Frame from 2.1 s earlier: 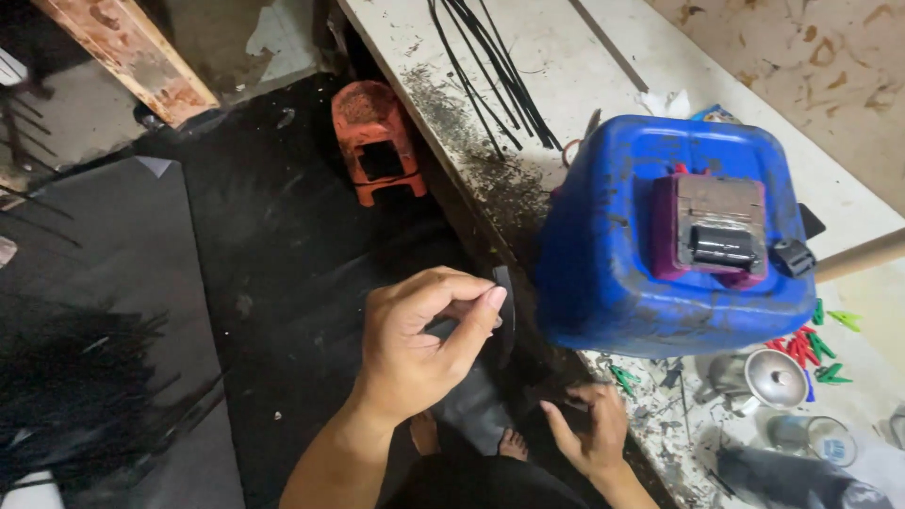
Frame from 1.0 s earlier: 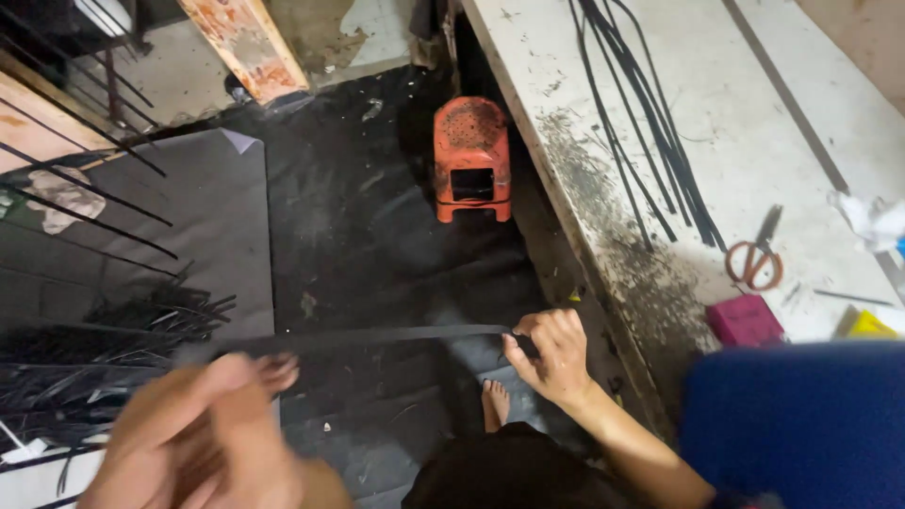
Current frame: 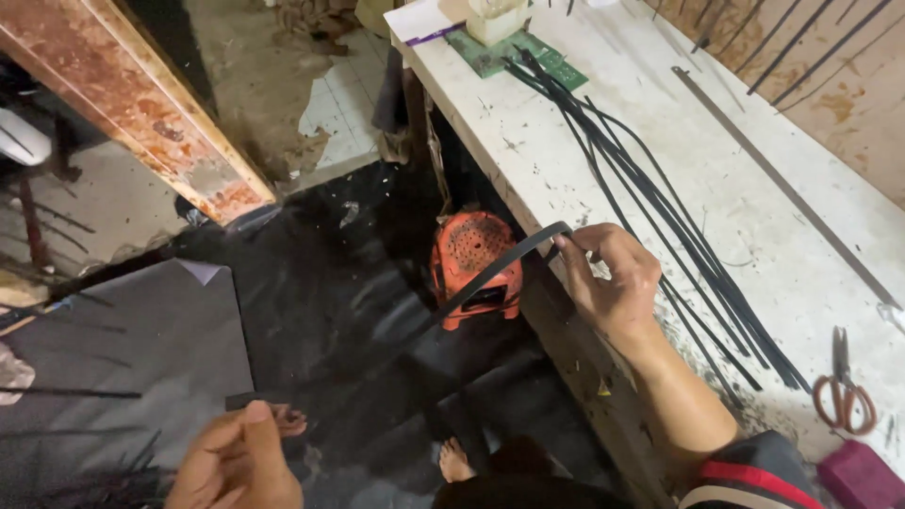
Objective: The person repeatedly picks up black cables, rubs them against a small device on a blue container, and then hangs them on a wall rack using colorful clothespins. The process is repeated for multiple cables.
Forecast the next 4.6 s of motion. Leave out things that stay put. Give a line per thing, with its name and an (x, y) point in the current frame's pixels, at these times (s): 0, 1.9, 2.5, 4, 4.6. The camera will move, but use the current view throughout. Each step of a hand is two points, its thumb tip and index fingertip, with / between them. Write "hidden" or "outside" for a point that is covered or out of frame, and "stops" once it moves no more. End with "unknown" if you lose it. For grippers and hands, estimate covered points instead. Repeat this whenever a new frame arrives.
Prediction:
flat black cable strip: (460, 297) outside outside hidden hidden
left hand: (251, 390)/(284, 414) outside outside unknown
right hand: (560, 238)/(579, 261) outside outside unknown

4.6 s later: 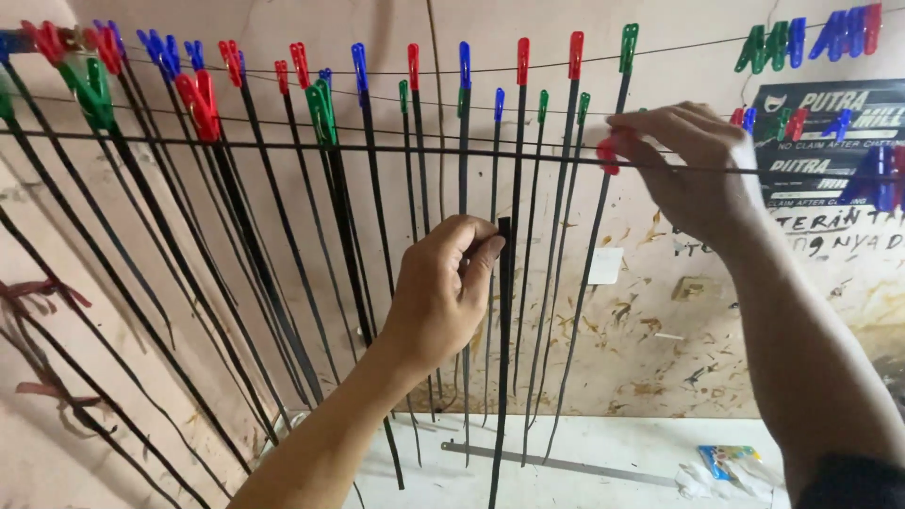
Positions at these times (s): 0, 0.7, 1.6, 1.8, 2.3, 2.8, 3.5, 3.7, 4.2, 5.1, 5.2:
flat black cable strip: (503, 368) (470, 359) (455, 332) (454, 331) (455, 331) (437, 353) (523, 393) stops
red clothespin: (609, 153) (458, 127) (450, 141) (449, 141) (442, 137) (433, 136) (441, 125) hidden hidden hidden hidden
left hand: (498, 244)/(500, 240) (466, 212)/(468, 227) (444, 180)/(449, 195) (447, 180)/(450, 191) (441, 209)/(436, 178) (442, 231)/(429, 193) (477, 395)/(482, 366) (493, 441)/(496, 421) outside outside outside
right hand: (613, 137)/(613, 124) (449, 117)/(446, 91) (435, 106)/(433, 109) (432, 109)/(429, 109) (425, 104)/(421, 94) (421, 102)/(422, 90) (561, 250)/(555, 269) (566, 346)/(574, 361) outside outside outside

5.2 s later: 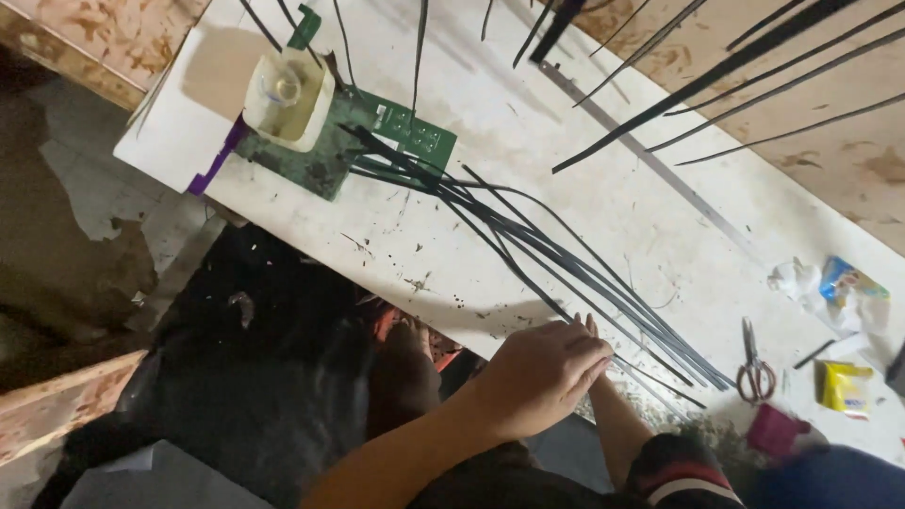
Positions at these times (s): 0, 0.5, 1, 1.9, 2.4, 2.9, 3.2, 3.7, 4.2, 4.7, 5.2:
flat black cable strip: (509, 260) (579, 386) (646, 431) outside outside outside outside outside outside outside outside
left hand: (602, 364)/(605, 357) (632, 450)/(634, 436) outside outside outside outside outside outside outside outside outside
right hand: (564, 327)/(565, 308) (561, 334)/(559, 322) (618, 337)/(612, 336) outside outside outside outside outside outside outside outside

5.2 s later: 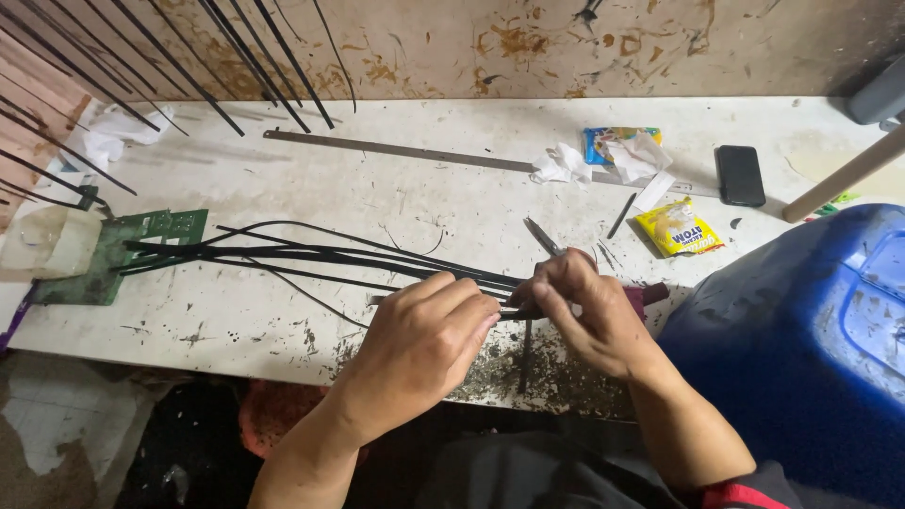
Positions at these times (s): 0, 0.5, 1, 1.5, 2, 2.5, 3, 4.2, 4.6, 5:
flat black cable strip: (515, 315) (514, 315) (524, 320) (518, 323) (512, 329) (488, 339) (504, 342) (512, 325) (530, 329) (527, 325)
left hand: (489, 315)/(490, 312) (495, 325)/(502, 300) (500, 327)/(513, 318) (501, 337)/(501, 332) (499, 335)/(502, 330) (452, 338)/(451, 337) (474, 353)/(483, 348) (484, 338)/(487, 317) (513, 344)/(515, 325) (474, 340)/(454, 329)
right hand: (535, 293)/(533, 297) (524, 326)/(528, 314) (530, 339)/(544, 322) (526, 332)/(546, 323) (521, 336)/(537, 332) (515, 343)/(533, 340) (520, 351)/(544, 344) (535, 345)/(542, 324) (549, 342)/(550, 326) (581, 340)/(588, 323)

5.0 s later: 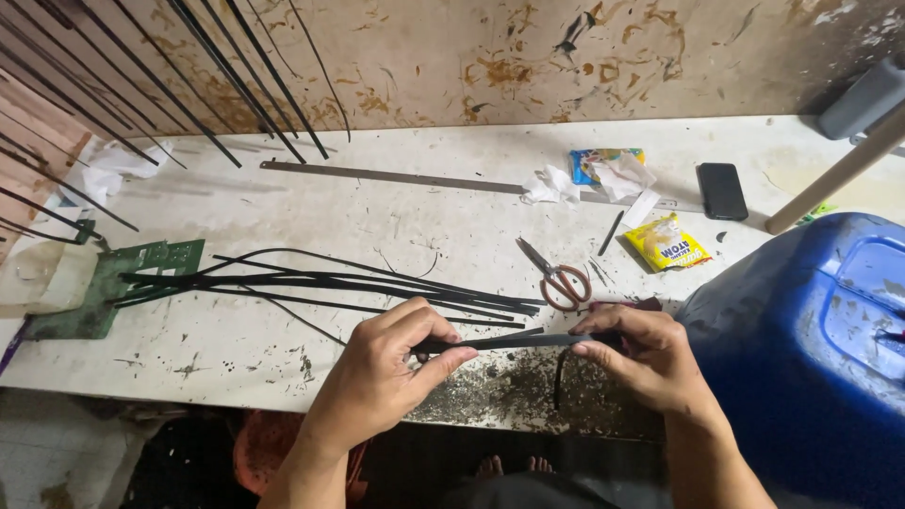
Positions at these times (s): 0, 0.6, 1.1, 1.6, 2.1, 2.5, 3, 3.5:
flat black cable strip: (523, 341) (522, 340) (531, 334) (545, 343) (546, 364) (542, 373) (541, 372) (573, 385)
left hand: (472, 356)/(452, 346) (484, 352)/(483, 337) (498, 343)/(502, 323) (521, 345)/(521, 334) (516, 356)/(512, 369) (496, 332)/(497, 355) (503, 367)/(519, 363) (551, 394)/(566, 373)
right hand: (577, 354)/(583, 336) (564, 357)/(569, 343) (570, 355)/(576, 342) (565, 361)/(578, 345) (552, 379)/(568, 364) (552, 390)/(568, 377) (565, 389)/(566, 374) (580, 403)/(597, 387)

